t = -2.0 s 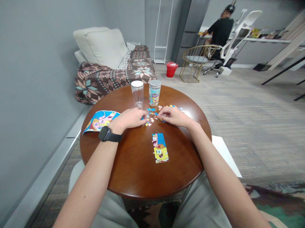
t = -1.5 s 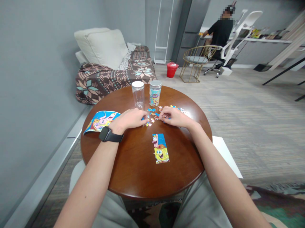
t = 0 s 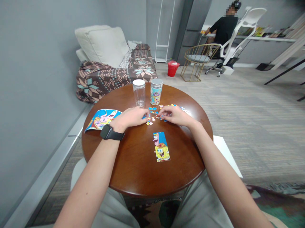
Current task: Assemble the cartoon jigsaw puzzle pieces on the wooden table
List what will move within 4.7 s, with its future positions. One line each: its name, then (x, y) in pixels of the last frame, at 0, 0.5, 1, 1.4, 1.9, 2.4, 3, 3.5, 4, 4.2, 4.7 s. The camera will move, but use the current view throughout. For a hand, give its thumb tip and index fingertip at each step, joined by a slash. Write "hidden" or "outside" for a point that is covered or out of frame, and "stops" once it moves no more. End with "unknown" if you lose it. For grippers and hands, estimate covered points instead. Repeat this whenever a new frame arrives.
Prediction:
left hand: (148, 119)/(148, 117) (140, 118)/(137, 117) (146, 120)/(145, 117) (147, 119)/(143, 118) (146, 116)/(140, 119) (144, 115)/(142, 119) (143, 114)/(141, 121) stops

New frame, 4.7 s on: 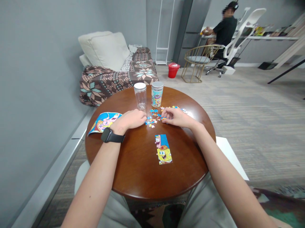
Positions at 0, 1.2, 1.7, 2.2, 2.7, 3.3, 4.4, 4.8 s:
left hand: (144, 117)/(142, 123) (145, 117)/(143, 123) (144, 117)/(143, 123) (144, 117)/(143, 123) (144, 117)/(143, 123) (144, 117)/(143, 123) (147, 126)/(144, 121) (146, 122)/(147, 121)

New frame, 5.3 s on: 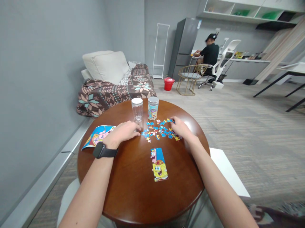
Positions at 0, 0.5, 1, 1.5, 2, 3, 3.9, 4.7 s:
cartoon puzzle reference sheet: (99, 136) (99, 136) (99, 136) (99, 136) (106, 136) (120, 135) (117, 136) (117, 136)
pile of loose jigsaw pieces: (160, 130) (155, 130) (152, 132) (152, 132) (152, 131) (157, 131) (156, 133) (156, 133)
left hand: (139, 134)/(141, 132) (143, 129)/(145, 124) (143, 127)/(144, 127) (141, 124)/(141, 123) unknown
right hand: (172, 124)/(169, 120) (161, 124)/(157, 121) (154, 129)/(150, 128) (151, 131)/(147, 129) (150, 131)/(146, 130) (148, 133)/(144, 133) (178, 135)/(171, 131) (173, 134)/(169, 133)

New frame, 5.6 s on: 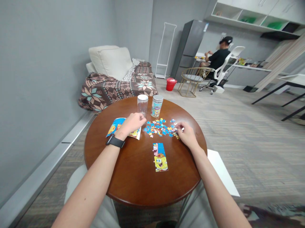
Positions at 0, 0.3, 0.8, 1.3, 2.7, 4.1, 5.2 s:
left hand: (144, 120)/(142, 125) (149, 125)/(143, 130) (150, 131)/(148, 131) (152, 137)/(152, 137) (152, 137)/(147, 139) (152, 133)/(150, 135) (152, 134)/(149, 135)
right hand: (178, 128)/(176, 129) (172, 128)/(170, 128) (191, 121)/(185, 125) (191, 121)/(185, 126) (196, 122)/(189, 126) (183, 130)/(179, 127) (182, 130)/(179, 128)

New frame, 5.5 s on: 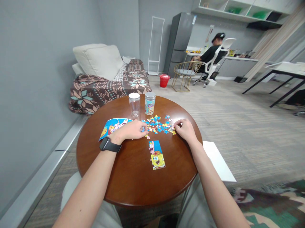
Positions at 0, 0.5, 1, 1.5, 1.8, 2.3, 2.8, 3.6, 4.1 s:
pink jigsaw piece: hidden hidden (171, 123) (158, 133) (155, 139) (148, 151) (150, 150) (148, 152) (149, 153)
left hand: (147, 132)/(144, 134) (146, 132)/(145, 134) (148, 131)/(147, 133) (158, 135)/(153, 137) (155, 142)/(151, 143) (146, 154)/(145, 152) (150, 150)/(148, 152) (148, 153)/(150, 153) (148, 154)/(148, 155)
right hand: (176, 125)/(174, 126) (175, 126)/(174, 125) (169, 124)/(171, 122) (158, 134)/(157, 133) (156, 140)/(155, 138) (156, 142)/(155, 144) (157, 140)/(156, 143) stops

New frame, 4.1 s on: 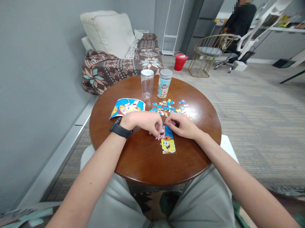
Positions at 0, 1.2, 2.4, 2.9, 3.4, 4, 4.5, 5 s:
left hand: (158, 138)/(157, 138) (160, 139)/(156, 139) (154, 114)/(150, 112) (160, 120)/(153, 112) (151, 113)/(148, 111) (151, 112)/(151, 113) (149, 111)/(150, 113) (146, 110)/(147, 112)
right hand: (168, 124)/(167, 126) (167, 124)/(167, 127) (192, 114)/(188, 110) (192, 115)/(186, 117) (193, 115)/(186, 109) (193, 115)/(189, 110) (189, 116)/(186, 112) (186, 114)/(183, 112)

